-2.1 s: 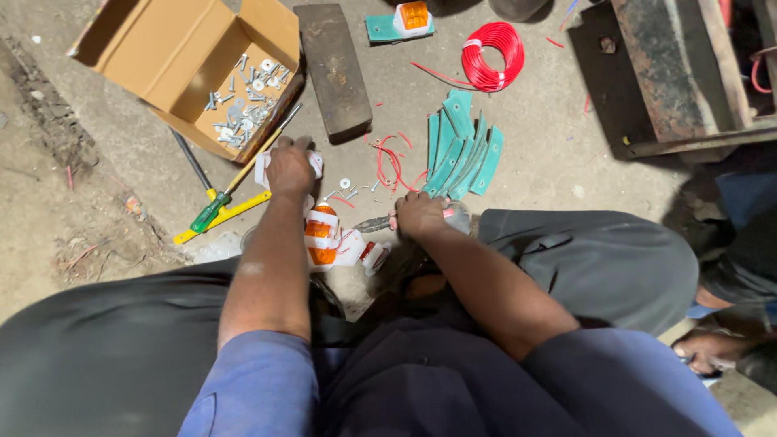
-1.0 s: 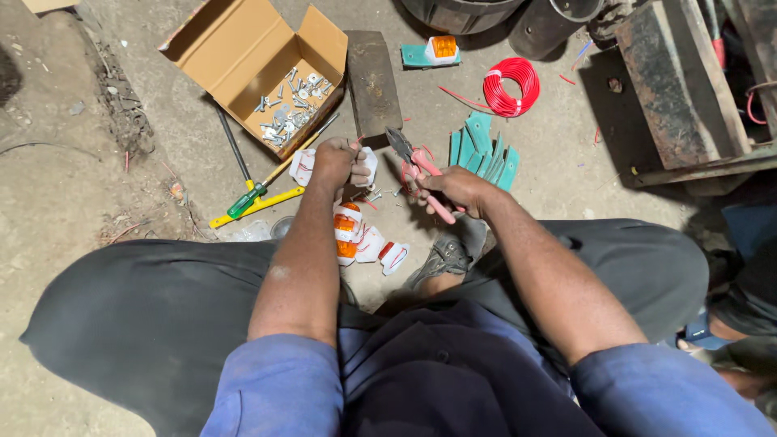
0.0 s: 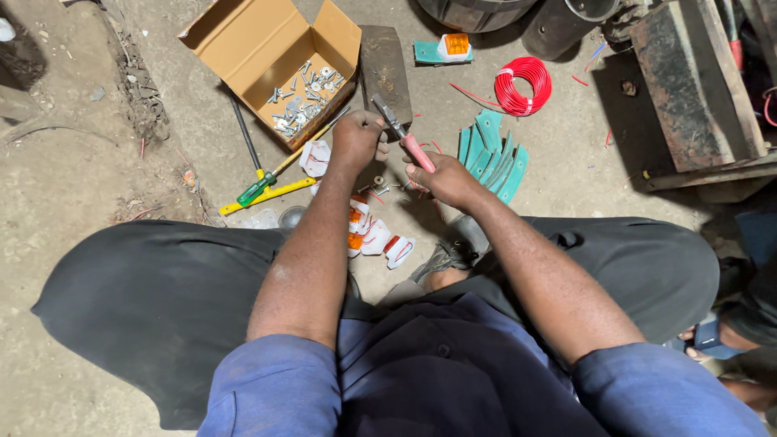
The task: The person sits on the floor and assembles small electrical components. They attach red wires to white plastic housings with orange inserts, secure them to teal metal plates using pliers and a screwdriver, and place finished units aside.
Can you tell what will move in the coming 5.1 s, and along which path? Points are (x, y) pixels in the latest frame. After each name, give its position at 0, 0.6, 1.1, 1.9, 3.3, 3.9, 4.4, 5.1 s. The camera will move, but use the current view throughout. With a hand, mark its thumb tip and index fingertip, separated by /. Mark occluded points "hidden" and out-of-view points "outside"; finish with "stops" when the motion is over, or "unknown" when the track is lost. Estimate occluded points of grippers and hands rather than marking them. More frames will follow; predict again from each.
pink-handled pliers: (408, 141) (408, 143) (394, 148) (437, 94) (473, 85) (411, 118) (410, 125) (405, 134)
white plastic lamp housing with red wire: (378, 146) (376, 143) (368, 146) (407, 134) (406, 146) (380, 123) (382, 128) (374, 134)
left hand: (383, 117)/(386, 121) (377, 122)/(382, 125) (365, 106)/(364, 118) (407, 119)/(417, 125) (405, 128)/(405, 129) (378, 102)/(381, 103) (384, 108)/(386, 110) (376, 116)/(377, 119)
right hand: (408, 171)/(409, 162) (408, 172)/(422, 158) (399, 168)/(396, 179) (414, 139)/(420, 126) (449, 117)/(444, 113) (423, 163)/(418, 150) (427, 165)/(426, 146) (430, 168)/(423, 156)

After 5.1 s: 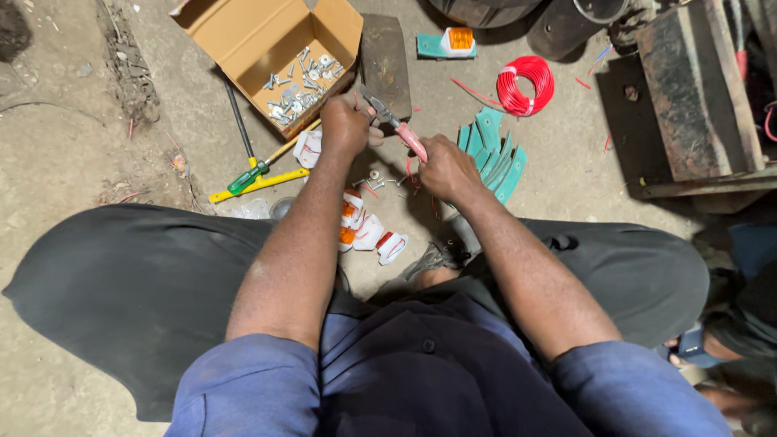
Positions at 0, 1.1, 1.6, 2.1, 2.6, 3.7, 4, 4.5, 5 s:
pink-handled pliers: (402, 129) (411, 161) (407, 222) stops
white plastic lamp housing with red wire: (371, 126) (351, 111) (352, 137) (351, 145) (357, 142) (399, 160) (396, 153) (398, 140) (409, 135)
teal plate with holes: hidden hidden hidden hidden (486, 183) (424, 125) (424, 122) (418, 124) (419, 117)
left hand: (374, 107)/(376, 110) (346, 91)/(348, 94) (349, 117)/(348, 116) (351, 127)/(345, 131) (358, 133)/(358, 131) (419, 126)/(418, 116) (414, 127)/(415, 122) (413, 115)/(403, 116) (413, 111)/(412, 106)
right hand: (427, 164)/(420, 151) (416, 191)/(411, 191) (426, 207)/(432, 207) (459, 169)/(490, 164) (470, 176)/(494, 171) (435, 115)/(434, 102) (437, 110)/(435, 95) (429, 113)/(428, 94) (427, 114)/(424, 92)

